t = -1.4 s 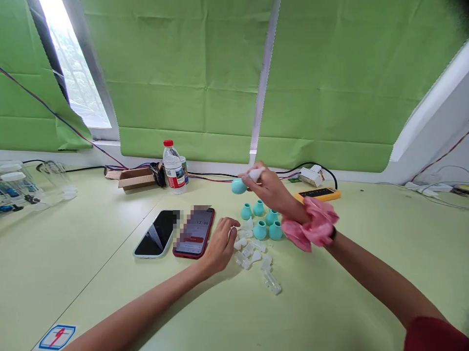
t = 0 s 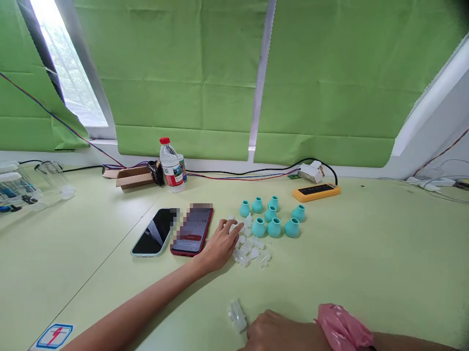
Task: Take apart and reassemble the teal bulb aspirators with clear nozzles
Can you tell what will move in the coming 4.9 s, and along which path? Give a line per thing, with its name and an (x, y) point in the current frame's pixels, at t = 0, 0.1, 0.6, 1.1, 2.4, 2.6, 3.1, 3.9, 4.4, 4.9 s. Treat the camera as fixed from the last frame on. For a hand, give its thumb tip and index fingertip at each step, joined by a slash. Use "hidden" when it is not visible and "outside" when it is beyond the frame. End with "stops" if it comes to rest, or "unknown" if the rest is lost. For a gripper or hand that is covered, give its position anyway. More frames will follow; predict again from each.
teal bulb: hidden hidden (258, 267) (260, 255) (257, 250) (257, 251) (261, 241) (260, 251) (255, 271) (276, 235)
clear plastic nozzle tube: hidden hidden (246, 260) (250, 246) (247, 237) (248, 237) (250, 231) (245, 244) (241, 240) (238, 236)
left hand: (239, 236)/(248, 226) (238, 236)/(247, 224) (238, 234)/(246, 233) (247, 250)/(257, 237) (245, 240)/(250, 238) (244, 246)/(248, 240) (241, 237)/(244, 237) (240, 245)/(243, 242) (250, 255)/(235, 271) (241, 233)/(237, 251)

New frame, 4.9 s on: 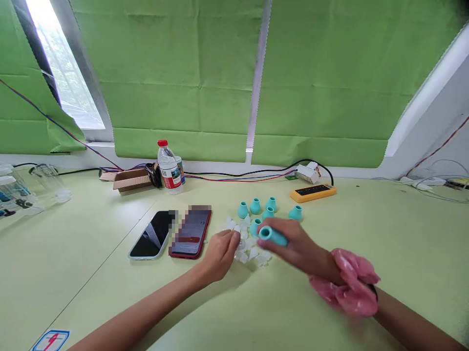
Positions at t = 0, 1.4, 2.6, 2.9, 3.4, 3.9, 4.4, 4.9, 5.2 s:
teal bulb: (273, 236) (281, 205) stops
teal bulb: (243, 211) (243, 211) (240, 201) (227, 200) stops
teal bulb: (256, 227) (256, 227) (254, 215) (254, 220) (253, 216) stops
left hand: (239, 234)/(235, 252) (255, 264)/(255, 234) (249, 262)/(253, 238) (247, 255)/(250, 235) (240, 252)/(251, 235) (238, 243)/(242, 234) (213, 246)/(212, 242) (209, 235)/(211, 243) (211, 241)/(210, 241)
right hand: (261, 241)/(260, 239) (275, 214)/(272, 201) (250, 243)/(243, 228) (250, 253)/(241, 238) (250, 243)/(246, 240) (247, 251)/(240, 237) (251, 242)/(246, 239) stops

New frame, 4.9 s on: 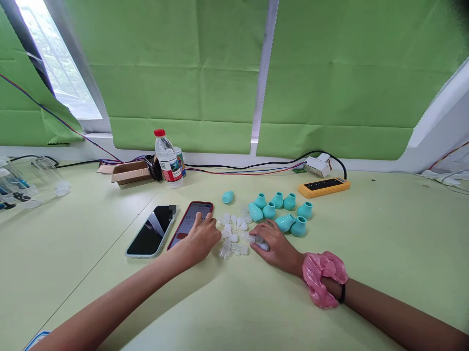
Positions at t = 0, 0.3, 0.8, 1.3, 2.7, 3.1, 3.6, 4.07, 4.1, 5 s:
clear plastic nozzle tube: (261, 244) (261, 243) (261, 244) (255, 251) (256, 250) (252, 247) stops
left hand: (209, 235)/(211, 243) (211, 241)/(210, 241) (209, 234)/(210, 241) (250, 248)/(252, 242) (246, 247)/(251, 243) (244, 247)/(251, 241) (246, 251)/(248, 241) (246, 251)/(247, 242) (246, 251)/(247, 242) (245, 250)/(249, 246)
right hand: (253, 244)/(250, 237) (254, 244)/(252, 239) (254, 244)/(251, 238) (256, 257)/(252, 249) (256, 256)/(252, 248) (256, 254)/(253, 245) (255, 255)/(251, 246) stops

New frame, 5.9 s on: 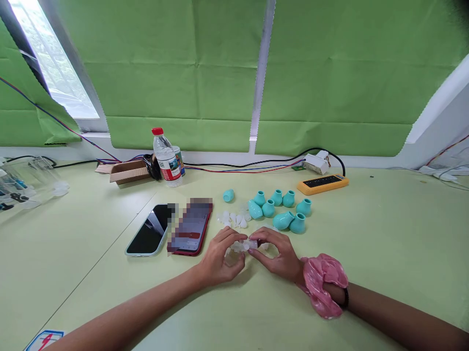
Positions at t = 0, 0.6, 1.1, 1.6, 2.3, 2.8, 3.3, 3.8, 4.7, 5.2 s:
right hand: (252, 251)/(250, 242) (254, 249)/(249, 242) (254, 250)/(249, 242) (253, 251)/(249, 241) (252, 251)/(248, 241) (253, 248)/(249, 238) (253, 249)/(249, 235) (252, 250)/(249, 236) (252, 252)/(251, 241) (277, 206)/(276, 196)

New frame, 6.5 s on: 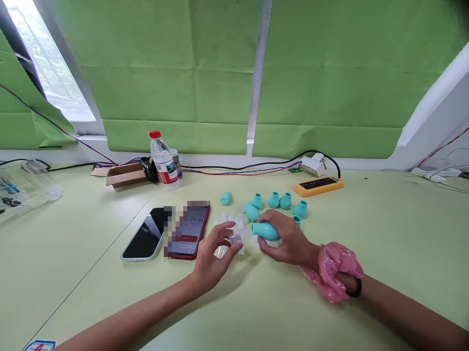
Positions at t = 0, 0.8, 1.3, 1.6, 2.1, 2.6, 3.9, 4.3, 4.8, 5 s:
teal bulb: (266, 231) (267, 242) (264, 248) (264, 250) (257, 233) (246, 228) (227, 258) stops
clear plastic nozzle tube: (234, 239) (245, 241) (244, 249) (245, 254) (235, 236) (228, 231) (237, 251) stops
white nozzle tip: (260, 248) (260, 248) (260, 248) (260, 248) (260, 248) (260, 248) (258, 249) (255, 244) (250, 246) (250, 243)
left hand: (238, 245)/(238, 227) (243, 242)/(246, 242) (248, 252)/(245, 250) (248, 262)/(250, 257) (237, 243)/(239, 237) (234, 234)/(232, 230) (240, 258)/(241, 244) (249, 262)/(239, 251) (247, 260)/(242, 249) (246, 256)/(240, 247)
right hand: (263, 237)/(258, 225) (259, 247)/(256, 239) (261, 251)/(255, 246) (260, 264)/(253, 251) (255, 247)/(250, 227) (259, 242)/(257, 235) (260, 256)/(263, 252) (255, 251)/(253, 242) (251, 251)/(253, 249) (249, 249)/(252, 248)

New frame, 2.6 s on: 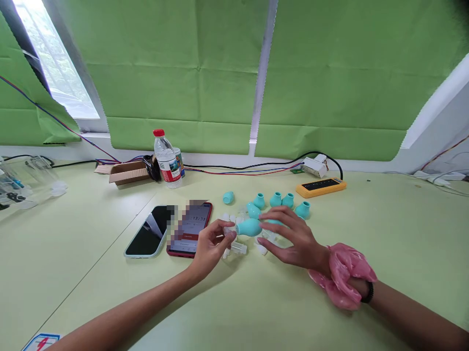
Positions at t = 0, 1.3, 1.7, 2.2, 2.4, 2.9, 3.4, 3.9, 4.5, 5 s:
teal bulb: (249, 227) (230, 257) (231, 258) (229, 258) (228, 257) (229, 255) (266, 180) (269, 193) stops
clear plastic nozzle tube: (231, 230) (240, 251) (242, 253) (242, 252) (242, 249) (242, 249) (272, 170) (271, 182) stops
white nozzle tip: (262, 250) (261, 249) (258, 243) (253, 245) (253, 242) (251, 244) (276, 164) (275, 170) (273, 176) (273, 176)
clear plastic nozzle tube: (276, 246) (276, 246) (276, 246) (276, 246) (276, 246) (276, 246) (276, 246) (276, 246) (269, 244) (263, 242)
left hand: (238, 234)/(235, 229) (243, 257)/(244, 243) (252, 261)/(242, 250) (250, 259)/(245, 249) (249, 255)/(243, 246) (248, 255)/(242, 246) (241, 255)/(248, 238) (242, 253)/(246, 236) (233, 244)/(243, 235) (238, 239)/(241, 230)
right hand: (262, 242)/(261, 234) (262, 256)/(266, 252) (259, 250)/(256, 242) (254, 251)/(256, 249) (252, 248)/(255, 247) (250, 244)/(253, 251) (273, 165)/(274, 169) (266, 180)/(266, 171) (257, 244)/(254, 246) (259, 242)/(251, 232)

